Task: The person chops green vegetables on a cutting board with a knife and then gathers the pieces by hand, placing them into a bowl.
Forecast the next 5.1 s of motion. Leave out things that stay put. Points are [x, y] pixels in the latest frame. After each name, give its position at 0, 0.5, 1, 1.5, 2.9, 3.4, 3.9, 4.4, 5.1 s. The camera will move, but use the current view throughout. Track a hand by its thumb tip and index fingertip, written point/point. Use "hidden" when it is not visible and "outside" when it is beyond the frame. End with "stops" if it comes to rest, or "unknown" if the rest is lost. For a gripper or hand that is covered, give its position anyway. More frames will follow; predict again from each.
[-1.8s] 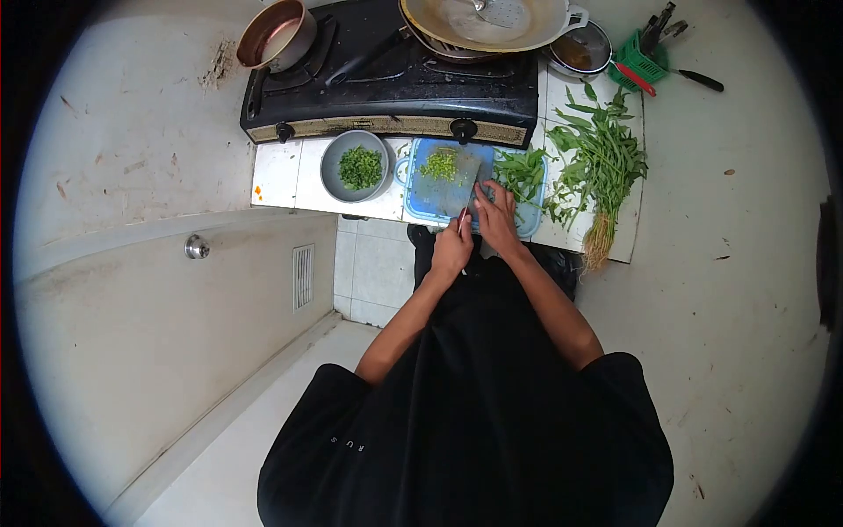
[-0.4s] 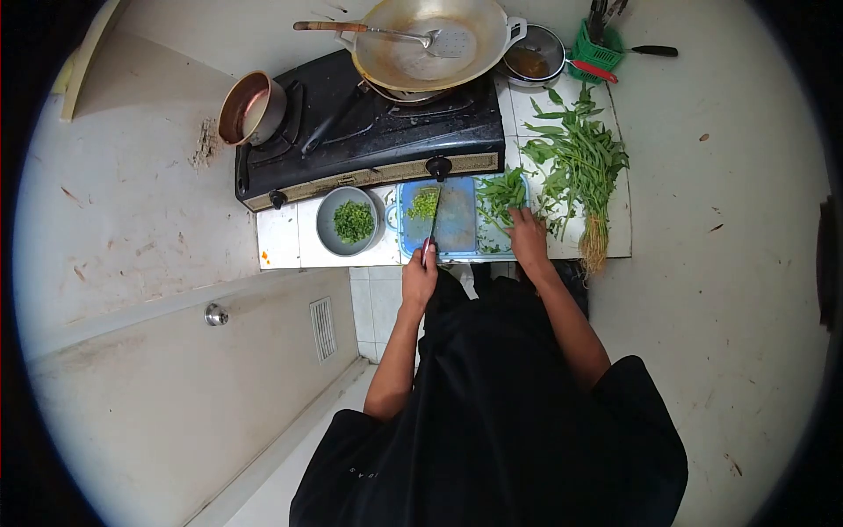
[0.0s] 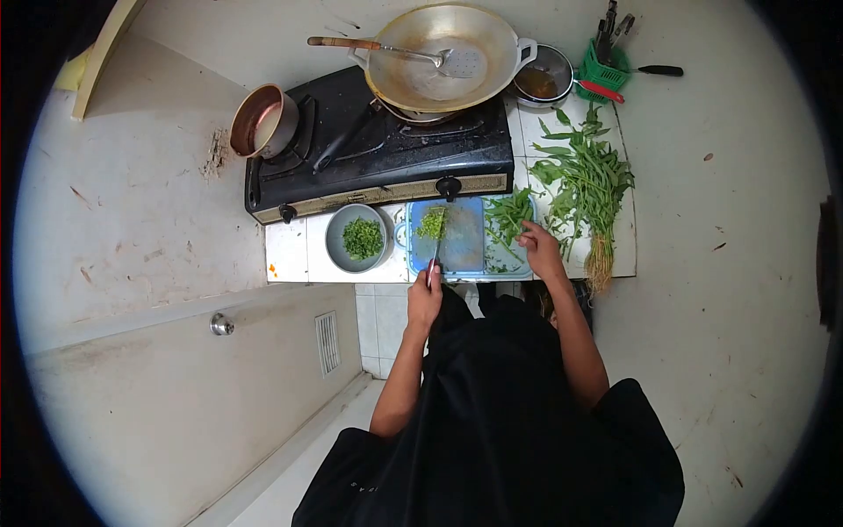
green vegetable stem: [522, 228] [510, 234] [505, 233] [478, 231] [467, 227] [465, 229] [464, 233] [463, 234] [453, 229]
right hand: [527, 235]/[521, 218] [510, 243]/[507, 226] [507, 243]/[505, 229] [474, 230]/[477, 217] [472, 236]/[467, 220] [467, 241]/[461, 222] [465, 237]/[465, 231] [467, 239]/[466, 232] [461, 240]/[453, 227]

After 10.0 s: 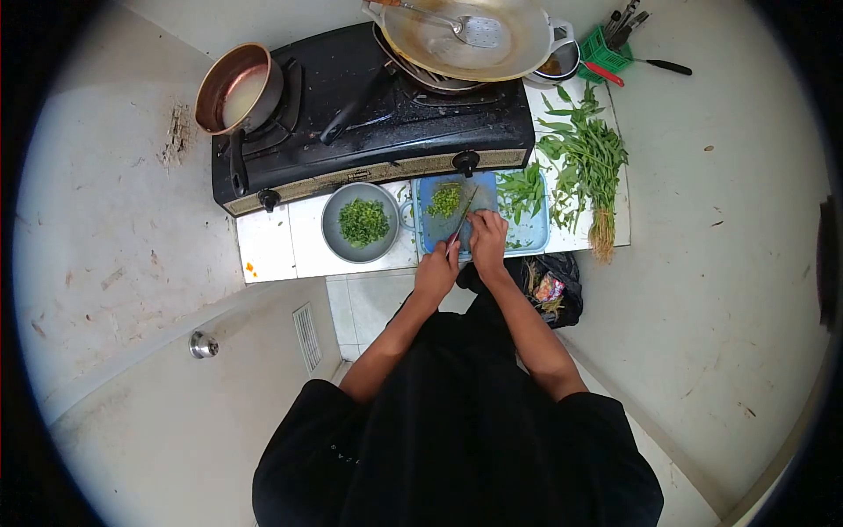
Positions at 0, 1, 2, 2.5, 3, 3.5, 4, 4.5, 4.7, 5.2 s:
kitchen knife with pink handle: [462, 220] [462, 224] [462, 228] [455, 238] [460, 230] [467, 221] [453, 227] stops
left hand: [455, 243]/[444, 248] [457, 245]/[446, 250] [455, 250]/[444, 255] [449, 260]/[439, 265] [453, 250]/[442, 255] [461, 242]/[449, 248] [447, 249]/[436, 254] stops

